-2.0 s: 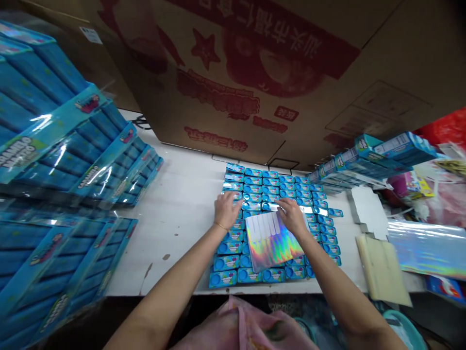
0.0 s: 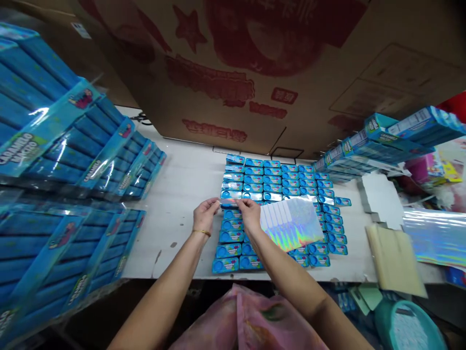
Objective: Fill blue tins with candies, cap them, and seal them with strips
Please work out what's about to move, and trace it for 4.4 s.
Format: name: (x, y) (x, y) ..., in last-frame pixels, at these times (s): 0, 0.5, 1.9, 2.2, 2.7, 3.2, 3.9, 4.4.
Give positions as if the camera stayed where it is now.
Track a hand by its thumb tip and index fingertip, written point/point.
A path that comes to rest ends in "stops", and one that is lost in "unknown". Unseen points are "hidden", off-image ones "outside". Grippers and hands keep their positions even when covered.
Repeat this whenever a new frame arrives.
holographic sticker sheet: (290, 225) (290, 225) (287, 226) (288, 227) (288, 227) (288, 227) (286, 228) (280, 230)
holographic sealing strip: hidden hidden (307, 218) (276, 213) (228, 211) (227, 203) (232, 203) (232, 203)
left hand: (221, 201)/(219, 198) (220, 194)/(216, 189) (280, 202)/(278, 199) (262, 208)/(264, 204) (222, 209)/(218, 202) (220, 203)/(218, 197) (284, 212)/(283, 202) (292, 211)/(288, 202)
right hand: (238, 198)/(237, 202) (235, 193)/(234, 194) (314, 215)/(310, 217) (285, 211)/(283, 214) (237, 208)/(236, 210) (236, 203)/(235, 201) (316, 209)/(309, 201) (303, 211)/(298, 207)

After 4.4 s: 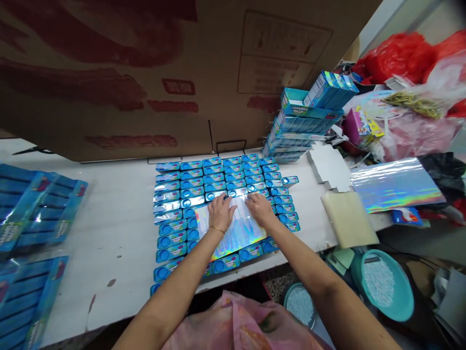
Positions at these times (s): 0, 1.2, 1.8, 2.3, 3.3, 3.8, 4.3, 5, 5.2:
holographic sticker sheet: (232, 227) (240, 222) (240, 222) (240, 222) (237, 225) (232, 227) stops
holographic sealing strip: hidden (186, 234) (167, 229) (166, 228) (170, 228) (170, 228) (170, 228) hidden hidden
holographic sealing strip: hidden hidden hidden hidden hidden (220, 217) (161, 245) (167, 241) (164, 242)
left hand: (235, 206)/(232, 197) (171, 236)/(175, 228) (151, 232)/(149, 225) (146, 237)/(155, 229) (236, 216)/(229, 202) (195, 217)/(211, 211) (148, 249)/(146, 241) (155, 246)/(159, 237) (145, 252)/(157, 240)
right hand: (247, 203)/(244, 200) (193, 231)/(197, 233) (173, 225)/(174, 227) (176, 238)/(171, 228) (255, 204)/(252, 204) (230, 216)/(232, 218) (170, 241)/(173, 244) (177, 246)/(173, 238) (183, 250)/(176, 240)

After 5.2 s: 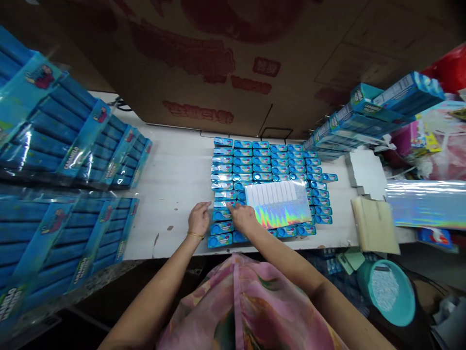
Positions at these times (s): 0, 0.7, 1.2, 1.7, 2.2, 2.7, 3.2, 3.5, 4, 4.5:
holographic sealing strip: hidden hidden hidden hidden (308, 189) (277, 207) (221, 220) (218, 216) (219, 215) hidden
left hand: (206, 208)/(213, 202) (275, 197)/(271, 184) (276, 196)/(272, 184) (277, 196)/(272, 184) (277, 196)/(272, 184) (260, 202)/(261, 198) (213, 219)/(208, 212) (208, 216)/(202, 209) (209, 217)/(210, 209) (241, 209)/(242, 197)
right hand: (236, 214)/(229, 205) (298, 185)/(293, 183) (298, 186)/(293, 180) (299, 186)/(295, 180) (311, 192)/(307, 192) (285, 209)/(284, 210) (232, 217)/(232, 219) (227, 214)/(226, 216) (230, 219)/(226, 211) (291, 201)/(285, 193)

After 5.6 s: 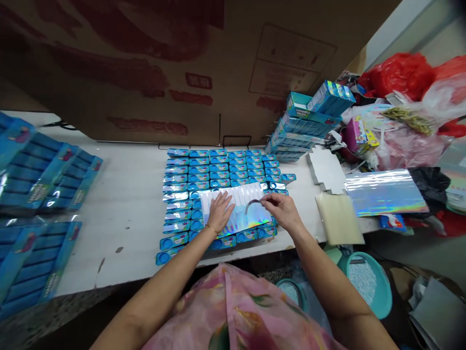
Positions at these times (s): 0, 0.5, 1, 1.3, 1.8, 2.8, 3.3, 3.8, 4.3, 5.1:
holographic sticker sheet: (235, 209) (238, 209) (238, 209) (238, 209) (238, 209) (238, 212) (238, 217) (242, 211) (247, 214) (242, 216)
holographic sealing strip: (253, 202) (184, 231) (164, 245) (164, 245) (169, 242) hidden hidden hidden hidden hidden
left hand: (233, 206)/(234, 197) (172, 232)/(172, 224) (151, 241)/(150, 232) (152, 246)/(151, 238) (156, 247)/(157, 240) (212, 219)/(205, 204) (215, 224)/(208, 206) (205, 222)/(202, 206) (213, 228)/(209, 213) (217, 222)/(224, 216)
right hand: (262, 202)/(260, 204) (191, 228)/(195, 229) (174, 237)/(175, 239) (175, 240)/(175, 243) (178, 240)/(178, 236) (262, 206)/(267, 196) (271, 209)/(274, 199) (279, 207)/(282, 200) (285, 208)/(289, 202) (254, 227)/(255, 208)

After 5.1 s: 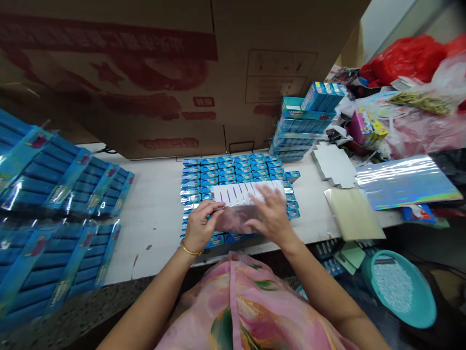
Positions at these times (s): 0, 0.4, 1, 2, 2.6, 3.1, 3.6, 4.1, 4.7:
holographic sticker sheet: (244, 207) (235, 227) (254, 221) (253, 212) (248, 209) stops
holographic sealing strip: hidden hidden hidden hidden (217, 215) (187, 244) (180, 253) (183, 251) hidden
left hand: (222, 211)/(227, 207) (221, 210)/(225, 208) (221, 192)/(222, 195) (212, 205)/(214, 205) (206, 200)/(207, 199) (177, 246)/(178, 238) (171, 254)/(168, 246) (177, 261)/(181, 251) (214, 205)/(212, 200)
right hand: (254, 215)/(254, 198) (240, 210)/(235, 210) (281, 185)/(283, 186) (219, 212)/(212, 206) (221, 216)/(221, 218) (193, 242)/(199, 244) (187, 249)/(191, 253) (197, 259)/(189, 251) (222, 200)/(220, 194)

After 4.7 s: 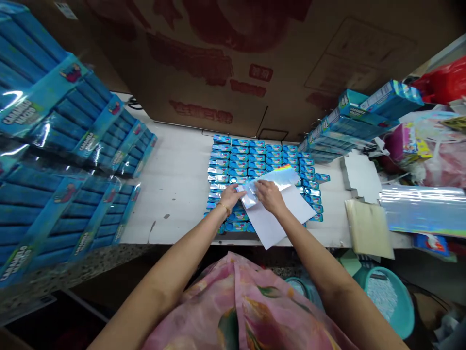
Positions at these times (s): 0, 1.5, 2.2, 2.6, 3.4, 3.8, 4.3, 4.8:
holographic sealing strip: hidden (235, 227) (242, 224) (246, 220) (241, 218) (242, 219) (234, 224) (232, 223)
bunch of blue tins: (213, 207) (214, 218) (171, 209) stops
bunch of blue tins: (218, 174) (218, 174) (218, 174) (217, 171) (177, 170) stops
bunch of blue tins: (221, 148) (221, 148) (221, 148) (221, 148) (221, 148) (220, 144) (184, 138) (188, 146)
left hand: (245, 191)/(241, 185) (221, 232)/(226, 205) (181, 226)/(181, 198) (221, 194)/(227, 165) (188, 184)/(190, 156) (220, 160)/(228, 140) (202, 155)/(202, 142) (226, 223)/(226, 218)
right hand: (255, 188)/(253, 181) (241, 226)/(244, 228) (251, 222)/(252, 225) (255, 217)/(256, 221) (250, 215)/(251, 220) (252, 220)/(253, 226) (243, 225)/(244, 230) (241, 223)/(242, 226)

